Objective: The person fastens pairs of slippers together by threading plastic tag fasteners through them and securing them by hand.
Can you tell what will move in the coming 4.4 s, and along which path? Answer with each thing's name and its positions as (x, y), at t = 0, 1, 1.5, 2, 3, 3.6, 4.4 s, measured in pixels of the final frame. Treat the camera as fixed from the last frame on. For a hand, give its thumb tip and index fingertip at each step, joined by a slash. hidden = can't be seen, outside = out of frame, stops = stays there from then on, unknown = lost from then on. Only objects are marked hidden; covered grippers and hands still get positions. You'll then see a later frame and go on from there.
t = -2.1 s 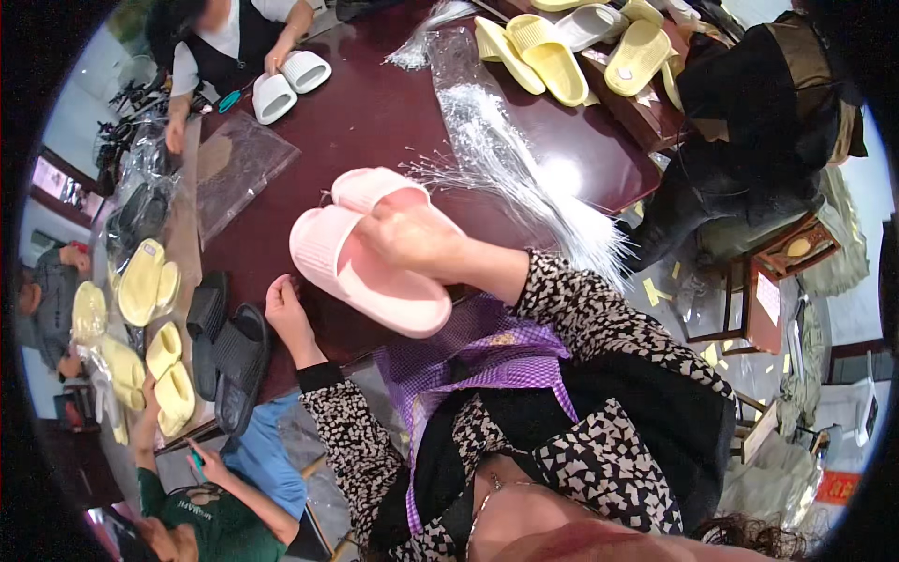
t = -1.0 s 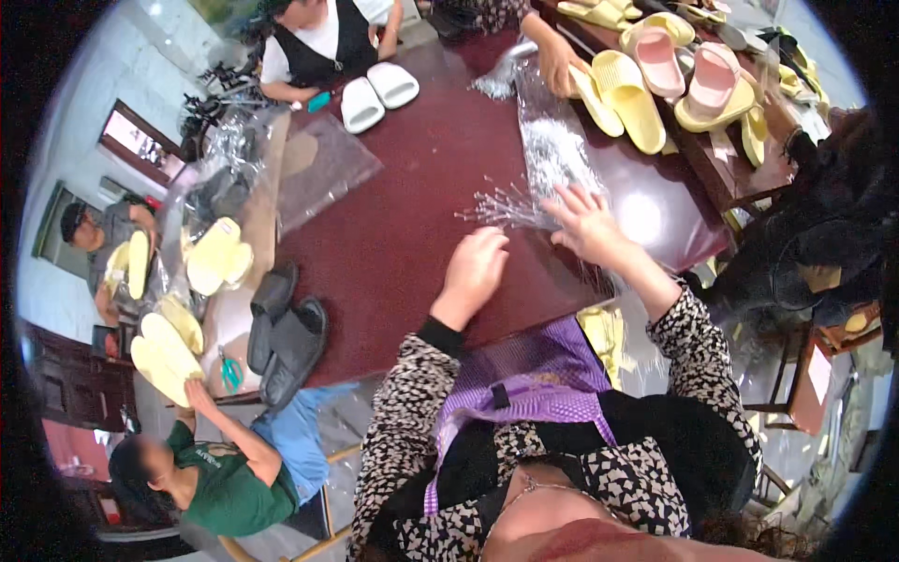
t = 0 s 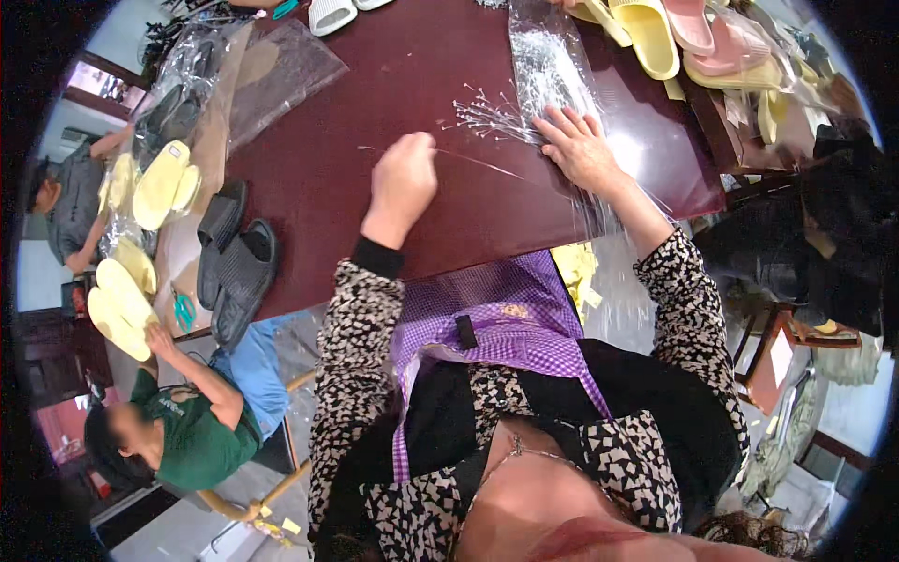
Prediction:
pair of black slippers: (235, 264) (235, 264) (235, 264) (235, 264) (319, 132) (388, 100) (388, 100)
thin plastic tag fastener: (457, 156) (351, 111) (335, 134) (382, 100) (409, 46) (407, 70) (406, 111)
left hand: (430, 149)/(430, 146) (380, 120)/(377, 115) (354, 144)/(355, 131) (275, 150)/(270, 128) (312, 122)/(292, 125) (403, 87)/(399, 70) (422, 132)/(422, 116)
right hand: (548, 148)/(540, 119) (428, 117)/(403, 98) (420, 107)/(407, 127) (433, 110)/(431, 125) (466, 83)/(457, 93) (457, 69)/(454, 68) (462, 96)/(448, 83)

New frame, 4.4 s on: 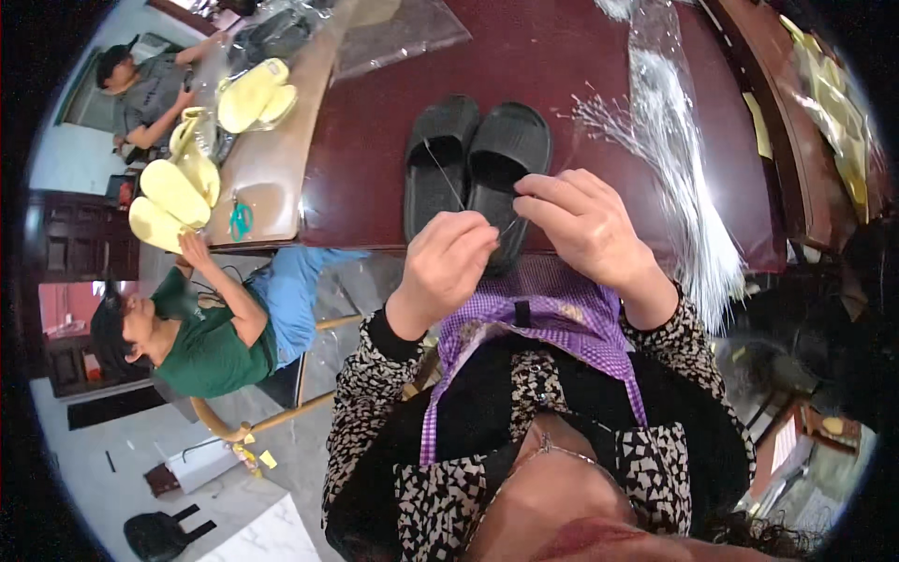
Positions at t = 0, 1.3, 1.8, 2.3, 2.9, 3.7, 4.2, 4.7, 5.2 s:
pair of black slippers: (478, 171) (478, 171) (478, 171) (478, 171) (478, 171) (482, 188) (480, 192) (485, 186) (495, 206)
thin plastic tag fastener: (475, 218) (471, 255) (463, 252) (468, 229) (487, 195) (491, 138) (460, 137) (486, 133) (514, 101)
left hand: (488, 244)/(491, 231) (454, 255)/(449, 253) (433, 239)/(431, 237) (442, 229)/(439, 226) (454, 200)/(450, 198) (463, 177)/(463, 171) (463, 172)/(464, 168) (453, 167)/(456, 158) (509, 113)/(519, 106)
right hand: (544, 220)/(531, 202) (512, 271)/(508, 261) (500, 249)/(497, 246) (502, 232)/(503, 229) (515, 199)/(514, 185) (516, 101)/(523, 101) (447, 114)/(449, 116) (510, 95)/(511, 95) (516, 96)/(514, 94)

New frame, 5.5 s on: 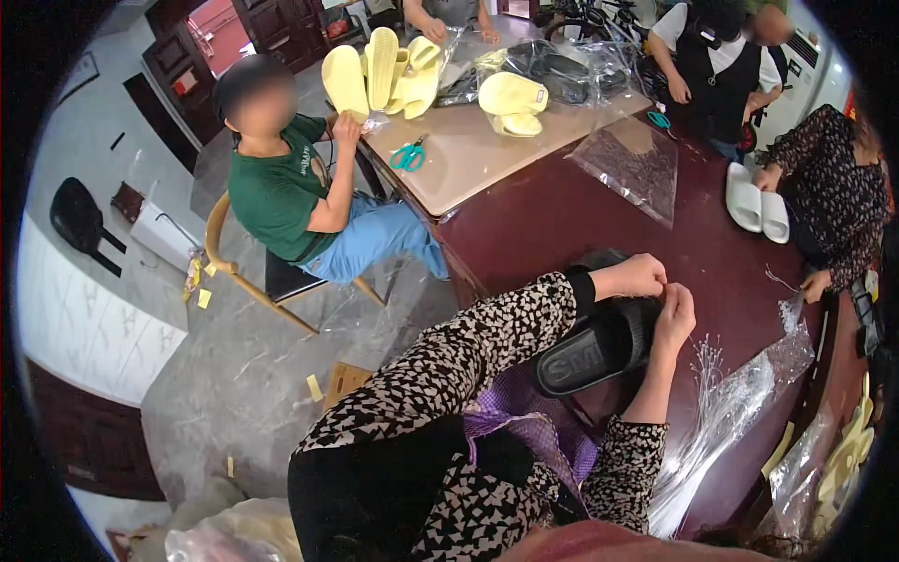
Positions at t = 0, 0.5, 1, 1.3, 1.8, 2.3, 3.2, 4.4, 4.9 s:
left hand: (660, 291)/(660, 292) (661, 277)/(661, 283) (667, 292)/(661, 294) (653, 267)/(652, 270) (653, 280)/(653, 281) stops
right hand: (672, 286)/(672, 283) (672, 284)/(667, 282) (672, 295)/(671, 289) (665, 284)/(669, 277) (659, 296)/(660, 291) (657, 289)/(660, 285) (660, 296)/(660, 293) stops

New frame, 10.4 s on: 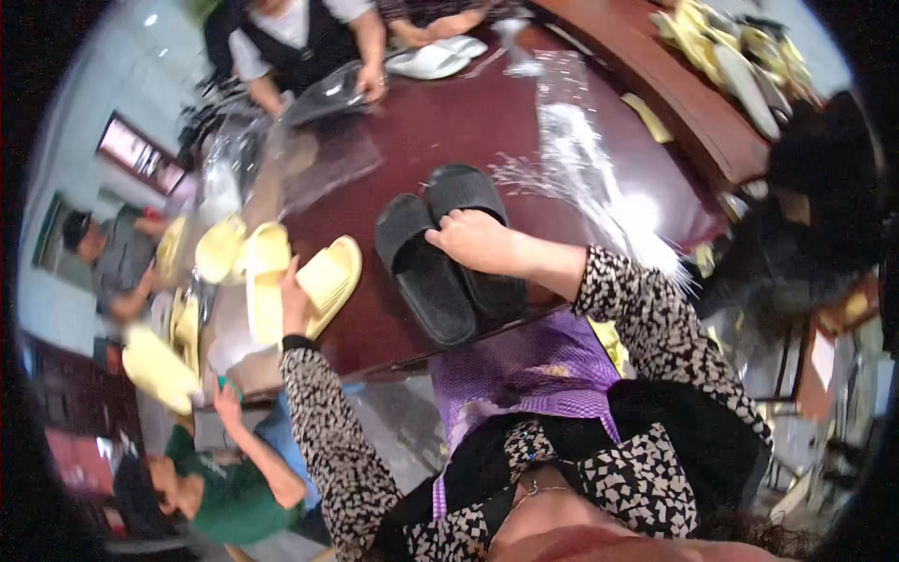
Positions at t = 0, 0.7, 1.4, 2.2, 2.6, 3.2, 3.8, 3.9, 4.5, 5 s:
pair of black slippers: (449, 256) (506, 173) (581, 69) stops
pair of yellow slippers: (298, 284) (347, 251) (366, 261) (407, 274) stops
thin plastic tag fastener: hidden hidden (516, 171) (485, 132) (487, 165) (430, 144) (357, 267) (370, 276) (430, 363) (415, 301)
left hand: (301, 279)/(297, 256) (321, 241)/(330, 239) (363, 251)/(331, 235) (407, 252)/(397, 232) (481, 160)/(487, 156) (313, 182)/(318, 181) (338, 267)/(345, 261) (350, 277)/(358, 270) (384, 329)/(393, 326) (378, 287)/(386, 289)
right hand: (451, 240)/(445, 233) (626, 96)/(617, 88) (515, 170)/(517, 164) (460, 110)/(456, 104) (451, 147)/(447, 138) (565, 191)/(552, 164) (436, 254)/(416, 237) (431, 254)/(411, 241) (458, 322)/(462, 318) (442, 285)/(451, 283)

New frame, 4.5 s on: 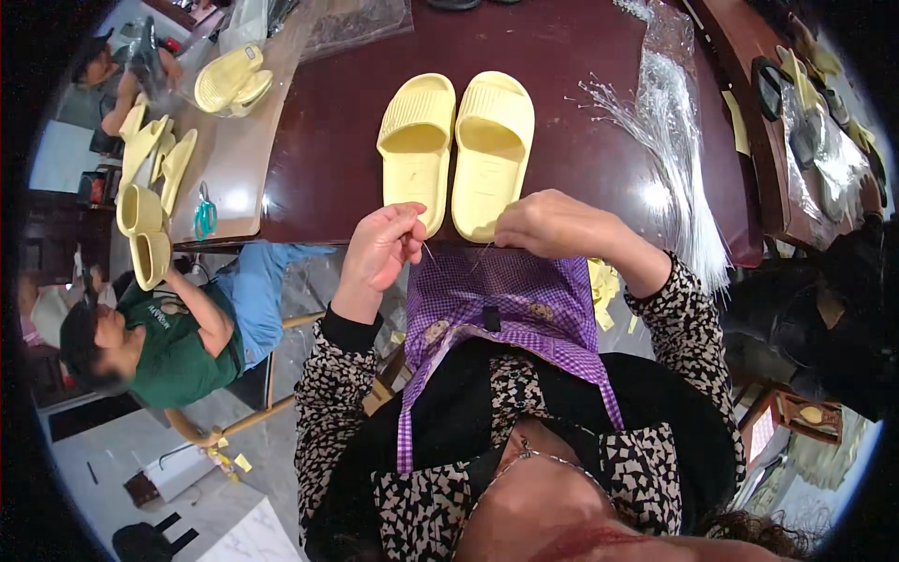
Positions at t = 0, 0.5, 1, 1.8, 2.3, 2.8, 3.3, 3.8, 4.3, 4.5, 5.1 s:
thin plastic tag fastener: (452, 270) (454, 190) (466, 144) (458, 110) (425, 94) (432, 97) (437, 64) (461, 58) (484, 76) (474, 74) (474, 77)
left hand: (409, 211)/(419, 210) (415, 159)/(422, 163) (422, 133)/(428, 139) (427, 135)/(435, 134) (433, 138)/(441, 135) (431, 133)/(439, 129) (420, 87)/(422, 80) (459, 73)/(463, 75) stops
right hand: (505, 236)/(508, 232) (495, 185)/(503, 186) (525, 144)/(503, 134) (480, 80)/(497, 85) (416, 86)/(417, 83) (438, 78)/(429, 78) (457, 62)/(449, 54) (466, 61)/(458, 54) (495, 71)/(490, 70) (490, 81)/(489, 81) (488, 85)/(489, 84)

